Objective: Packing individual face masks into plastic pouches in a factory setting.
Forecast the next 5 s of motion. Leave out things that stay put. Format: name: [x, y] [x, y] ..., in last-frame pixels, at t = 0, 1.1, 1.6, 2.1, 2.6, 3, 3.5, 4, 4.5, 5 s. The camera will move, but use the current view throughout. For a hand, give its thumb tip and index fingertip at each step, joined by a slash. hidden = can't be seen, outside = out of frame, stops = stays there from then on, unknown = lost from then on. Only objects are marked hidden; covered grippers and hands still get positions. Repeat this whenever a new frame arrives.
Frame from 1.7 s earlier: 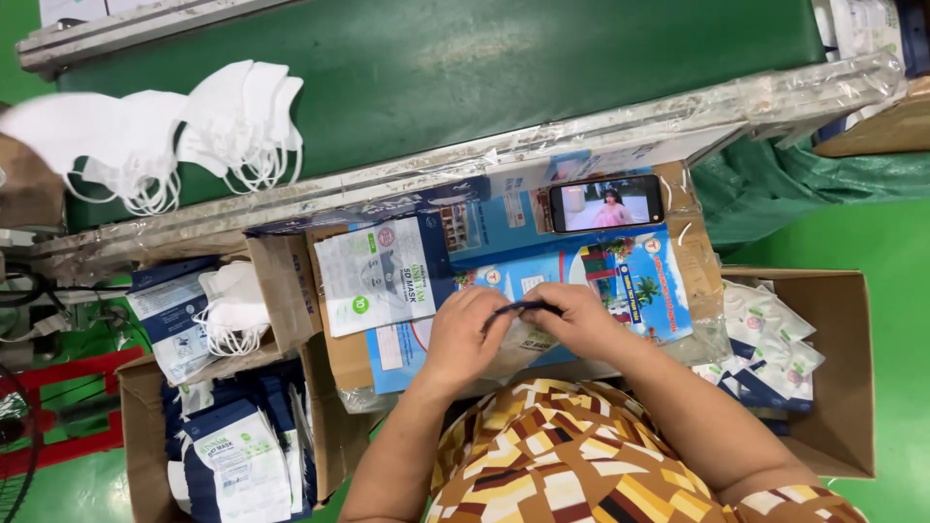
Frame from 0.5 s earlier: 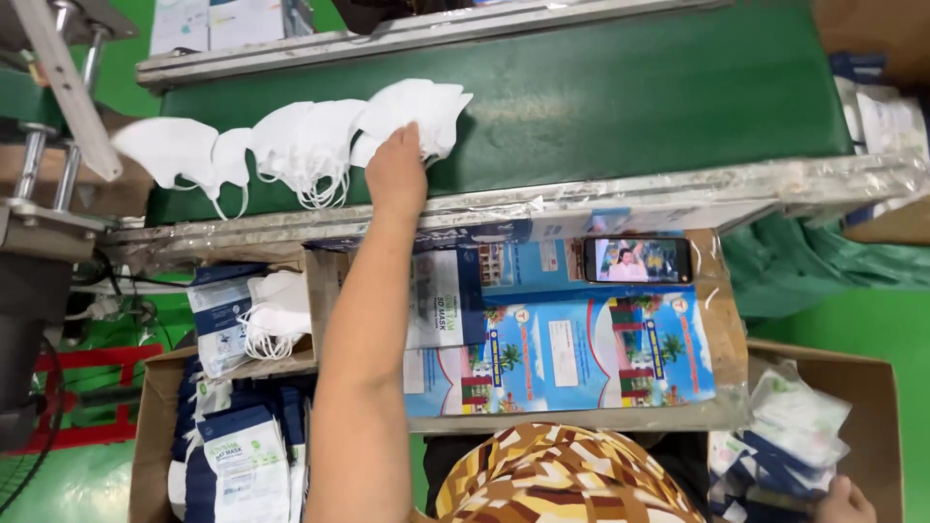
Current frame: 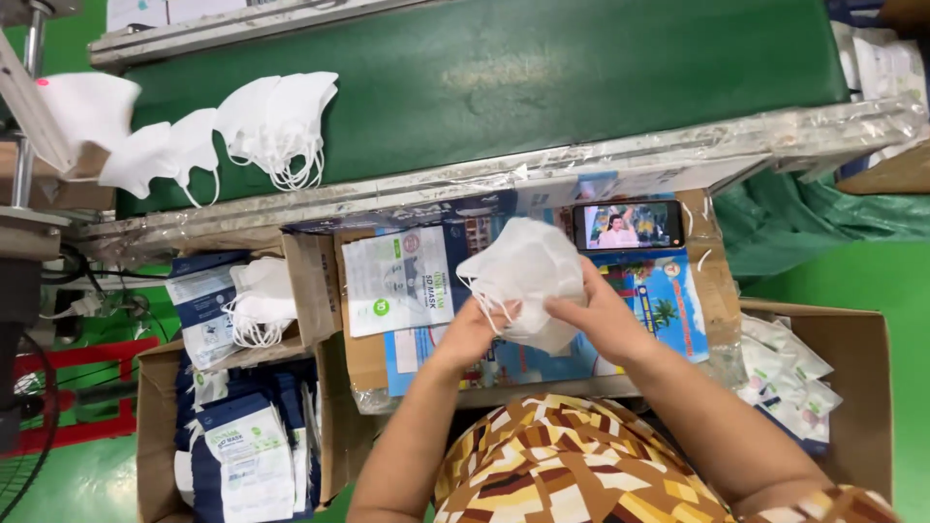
stack of white face masks: [525, 280] [532, 315] [578, 280] [515, 354] [547, 311] [530, 328] hidden hidden hidden hidden
white and navy mask pouch: [407, 279] [407, 279] [393, 283] [407, 284] [465, 305] [504, 352] [516, 376] [435, 443] [425, 435] [672, 336]
left hand: [514, 314]/[515, 294] [523, 336]/[536, 291] [448, 279]/[442, 258] [461, 286]/[455, 290] [523, 320]/[511, 326] [499, 313]/[499, 312] [478, 317]/[475, 325] [441, 409]/[436, 396] [424, 407]/[418, 407] [482, 291]/[470, 260]
right hand: [557, 312]/[553, 256] [530, 328]/[530, 312] [570, 293]/[574, 280] [533, 355]/[525, 333] [538, 309]/[543, 292] [530, 352]/[532, 334] [527, 384]/[515, 340] [456, 427]/[449, 403] [461, 403]/[477, 384] [720, 359]/[708, 350]

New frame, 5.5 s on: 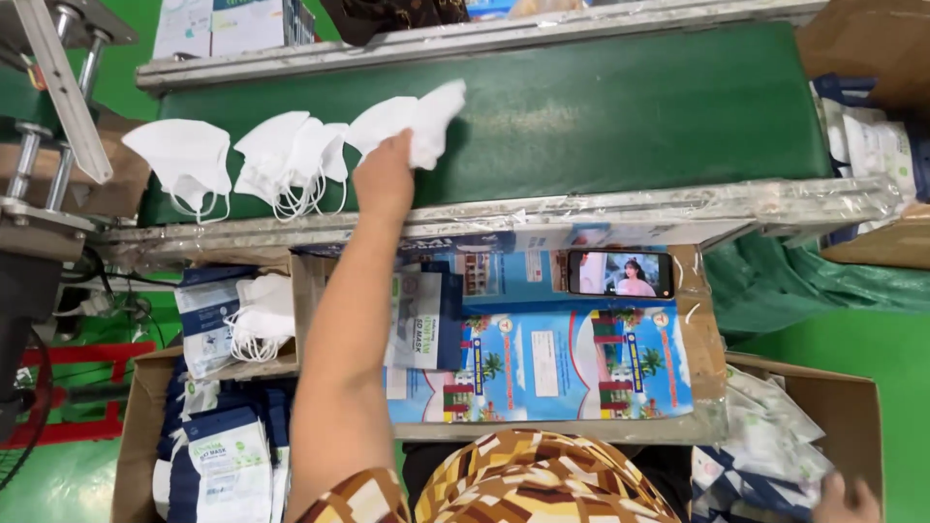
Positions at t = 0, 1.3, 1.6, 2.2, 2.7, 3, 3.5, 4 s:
stack of white face masks: [410, 126] [514, 347] [517, 356] [548, 356] [511, 380] [537, 337] [521, 364] hidden
white and navy mask pouch: [418, 320] [418, 320] [418, 320] [398, 324] [398, 324] [460, 323] [490, 390] [488, 374]
left hand: [408, 165]/[405, 129] [496, 352]/[500, 313] [502, 364]/[520, 324] [448, 336]/[445, 319] [443, 320]/[434, 322] [479, 351]/[472, 353] [493, 351]/[491, 331] [505, 362]/[506, 360]
right hand: [836, 475]/[849, 467] [524, 370]/[515, 339] [509, 374]/[510, 337] [578, 357]/[568, 344] [534, 389]/[520, 365] [518, 349]/[530, 333] [519, 392]/[513, 372] [529, 399]/[526, 386]

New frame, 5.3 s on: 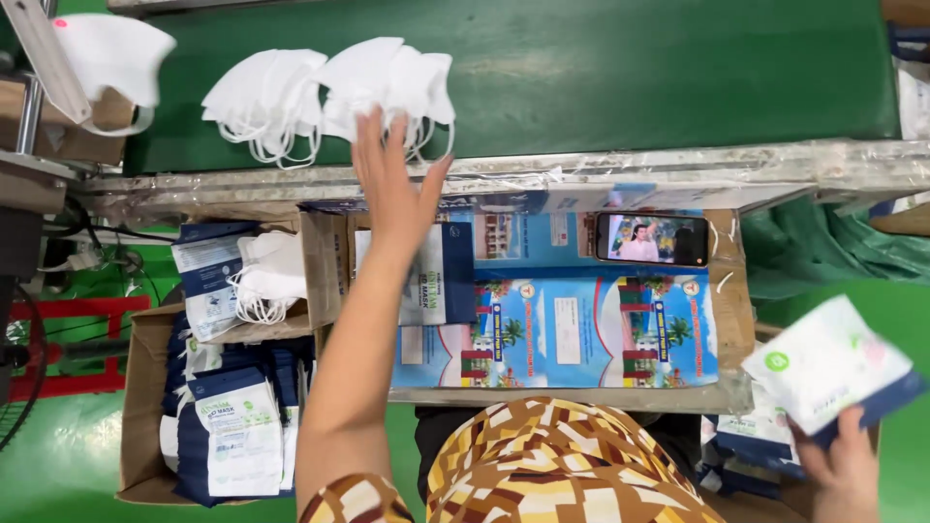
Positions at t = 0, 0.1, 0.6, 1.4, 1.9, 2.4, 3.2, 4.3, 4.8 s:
white and navy mask pouch: [834, 372] [823, 400] [784, 415] stops
stack of white face masks: [387, 87] [404, 81] [453, 141] [555, 321] [561, 330] [590, 281] [556, 300] [549, 309] hidden
white and navy mask pouch: [429, 276] [429, 276] [429, 276] [429, 276] [429, 276] [429, 276] [414, 276] [519, 288] [605, 347]
left hand: [447, 161]/[399, 112] [454, 127]/[386, 61] [448, 179]/[447, 154] [530, 335]/[544, 276] [539, 337]/[566, 303] [444, 275]/[435, 263] [442, 276]/[441, 255] [528, 313]/[518, 316] [525, 320]/[522, 318]
right hand: [861, 399]/[843, 380] [844, 433]/[825, 429] [820, 331]/[821, 318] [557, 341]/[556, 299] [557, 335]/[542, 314] [604, 303]/[590, 290] [584, 325]/[555, 299] [540, 333]/[533, 313] [555, 357]/[540, 343]

